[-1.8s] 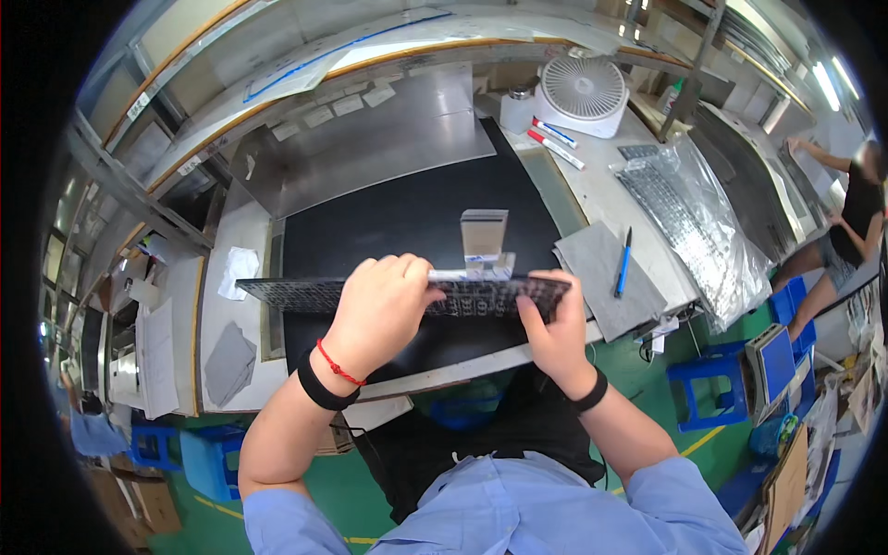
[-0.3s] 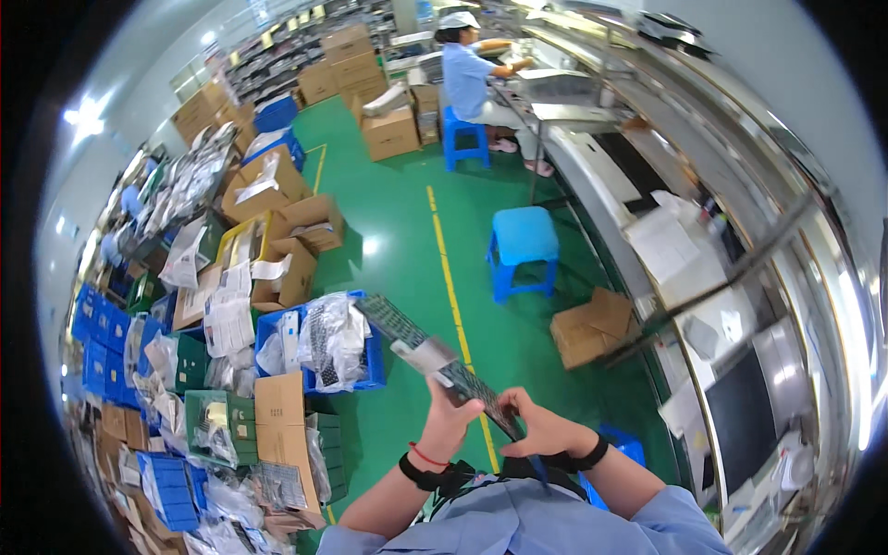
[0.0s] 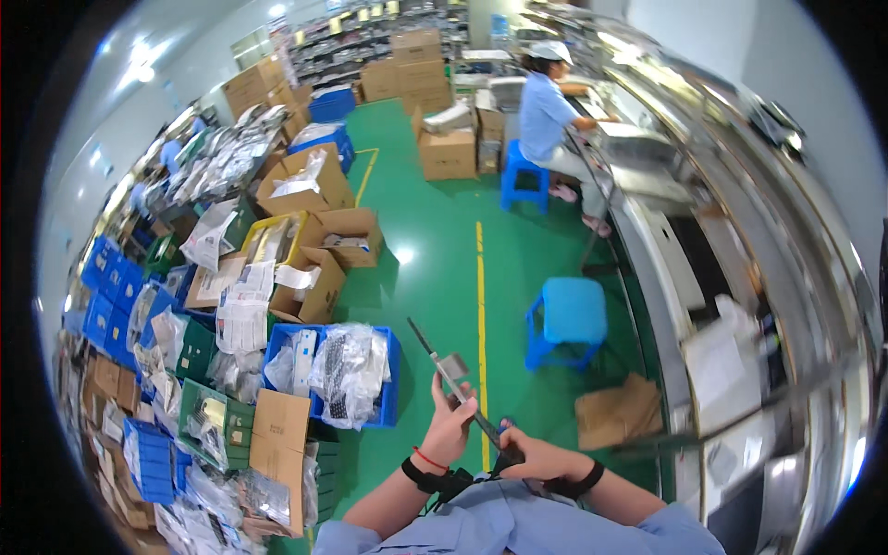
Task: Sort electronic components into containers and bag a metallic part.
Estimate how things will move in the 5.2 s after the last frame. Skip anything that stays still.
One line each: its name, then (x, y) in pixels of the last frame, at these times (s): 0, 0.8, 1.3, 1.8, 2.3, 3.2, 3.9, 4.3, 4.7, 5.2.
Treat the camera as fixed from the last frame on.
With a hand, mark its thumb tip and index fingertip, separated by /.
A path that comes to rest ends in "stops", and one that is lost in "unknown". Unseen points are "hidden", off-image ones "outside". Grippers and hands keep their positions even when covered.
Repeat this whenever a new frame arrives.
black keyboard panel with metal back and ribbon cable: (462, 397) (384, 126) (349, 91) (348, 67) (338, 63) (299, 67) (262, 85) (234, 101) (211, 120) (185, 146)
left hand: (470, 401)/(451, 373) (381, 114)/(379, 120) (341, 84)/(343, 90) (346, 62)/(344, 66) (334, 59)/(333, 64) (295, 67)/(292, 71) (259, 85)/(254, 91) (228, 112)/(227, 116) (206, 132)/(207, 133) (194, 145)/(195, 147)
right hand: (501, 476)/(503, 447) (417, 151)/(419, 152) (385, 93)/(382, 99) (368, 70)/(368, 74) (360, 60)/(355, 64) (316, 61)/(312, 63) (275, 77)/(274, 80) (245, 93)/(244, 95) (221, 111)/(220, 113) (193, 137)/(191, 139)

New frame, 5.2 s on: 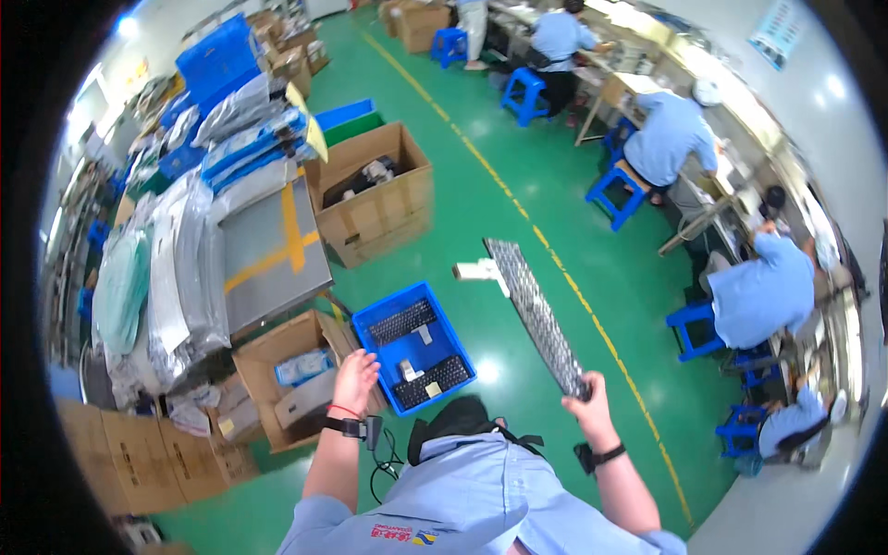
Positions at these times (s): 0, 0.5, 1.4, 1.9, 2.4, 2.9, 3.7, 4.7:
black keyboard panel with metal back and ribbon cable: (537, 318) (435, 168) (363, 166) (355, 187) (358, 194) (363, 198) stops
left hand: (357, 355)/(364, 351) (341, 293)/(345, 294) (368, 266)/(370, 283) (418, 277)/(409, 290) (419, 273)/(416, 284) (399, 243)/(405, 262) (429, 252)/(421, 264) (409, 238)/(411, 253)
right hand: (563, 405)/(583, 384) (470, 196)/(481, 185) (379, 179)/(386, 169) (371, 206)/(383, 194) (377, 216)/(388, 201) (381, 208)/(391, 198) (399, 201)/(403, 196) (390, 193)/(396, 192)

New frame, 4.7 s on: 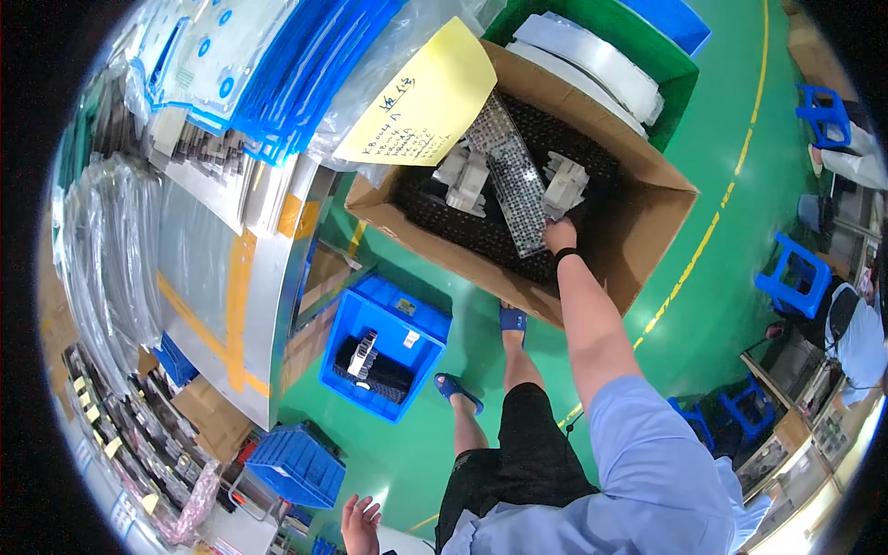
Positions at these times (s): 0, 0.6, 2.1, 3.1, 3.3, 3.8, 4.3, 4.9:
black keyboard panel with metal back and ribbon cable: (512, 175) (520, 173) (531, 186) (527, 187) (524, 177) (525, 184) (521, 186) (398, 364)
left hand: (363, 510)/(362, 497) (348, 483)/(350, 466) (328, 381)/(337, 371) (337, 376)/(345, 366) (334, 383)/(343, 374) (330, 379)/(339, 372) (336, 397)/(344, 387) (321, 526)/(321, 510)
right hand: (546, 217)/(557, 220) (552, 222)/(557, 219) (545, 205)/(550, 214) (534, 201)/(533, 202) (526, 200)/(518, 203) (517, 202)/(513, 199) (531, 203)/(524, 208) (352, 477)/(352, 483)

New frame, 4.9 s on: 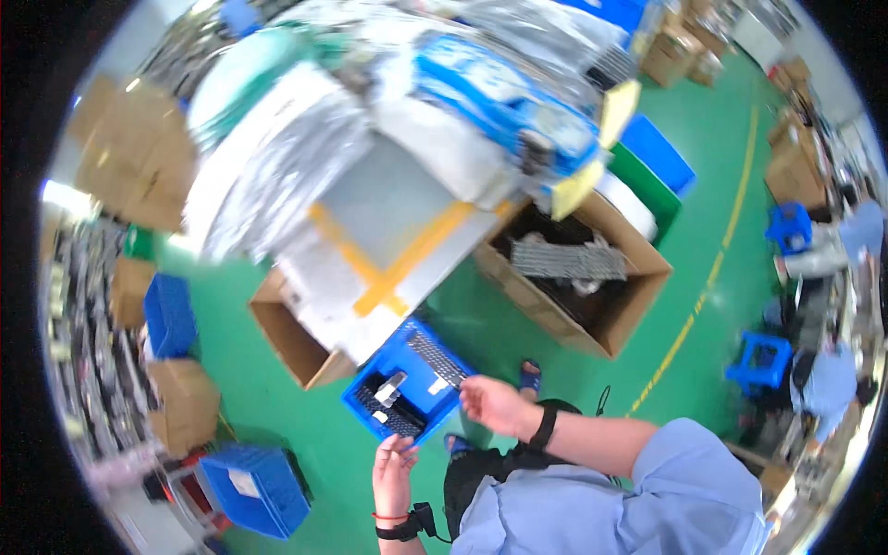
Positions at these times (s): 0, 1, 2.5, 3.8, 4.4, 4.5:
left hand: (394, 451)/(396, 437) (169, 471)/(174, 459) (102, 199)/(106, 194) (197, 17)/(198, 16) outside outside
right hand: (468, 382)/(464, 390) (145, 452)/(145, 452) (100, 169)/(100, 170) (188, 35)/(192, 32) outside outside

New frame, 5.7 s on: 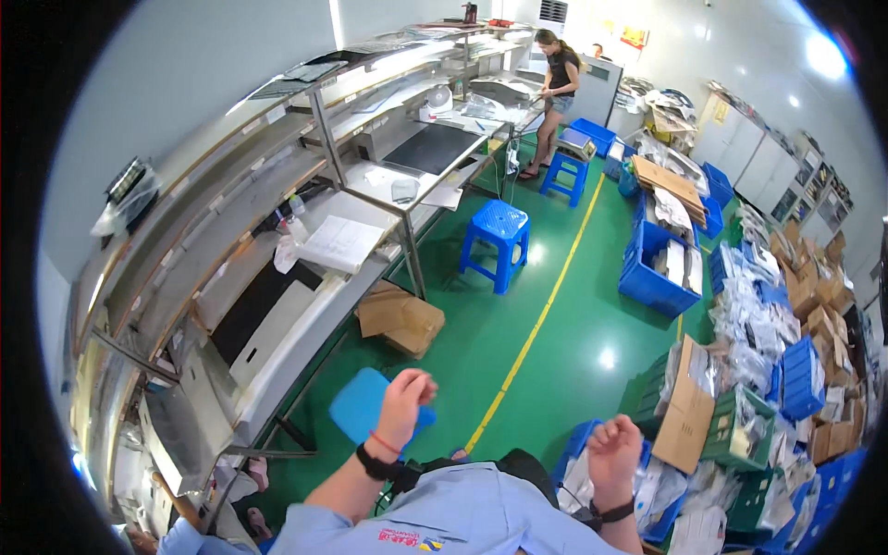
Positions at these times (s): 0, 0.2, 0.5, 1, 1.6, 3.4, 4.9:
left hand: (423, 378)/(429, 381) (499, 282)/(504, 284) (486, 203)/(491, 204) (427, 149)/(429, 148) (428, 128)/(429, 129) (611, 224)/(611, 229) (594, 473)/(591, 466)
right hand: (628, 420)/(622, 427) (645, 349)/(641, 351) (603, 207)/(602, 211) (514, 112)/(513, 114) (510, 110)/(517, 119) (532, 223)/(533, 222) outside

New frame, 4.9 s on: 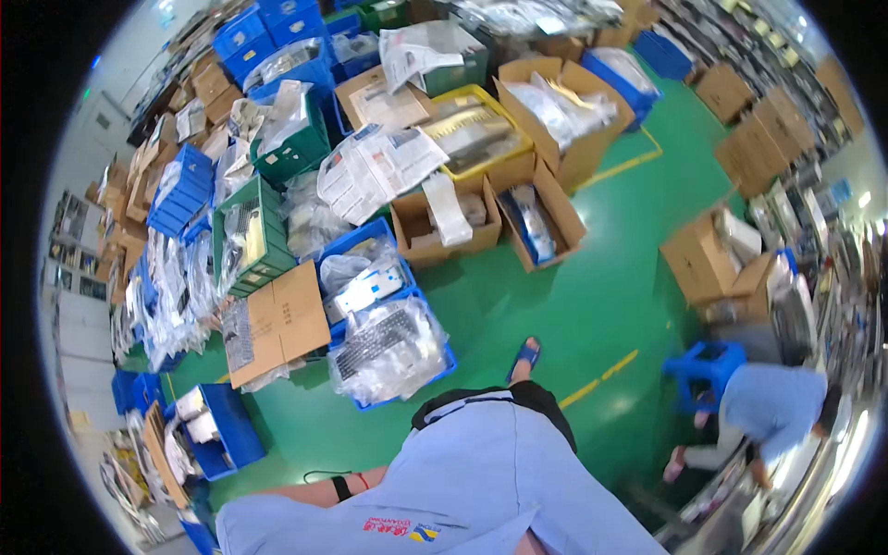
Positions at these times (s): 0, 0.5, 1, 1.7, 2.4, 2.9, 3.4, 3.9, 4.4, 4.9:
left hand: (405, 486)/(403, 484) (468, 426)/(459, 429) (443, 298)/(432, 299) (409, 219)/(406, 226) (354, 294)/(357, 296) (431, 417)/(430, 423) (436, 460)/(450, 472) (390, 471)/(404, 489) (401, 445)/(417, 462) (404, 435)/(412, 456)
right hand: (565, 461)/(564, 464) (646, 346)/(649, 347) (561, 242)/(555, 238) (506, 104)/(490, 109) (349, 144)/(347, 146) (302, 139)/(301, 137) (282, 142)/(280, 135) (272, 144)/(278, 139) (278, 152)/(272, 150) (283, 144)/(286, 141)

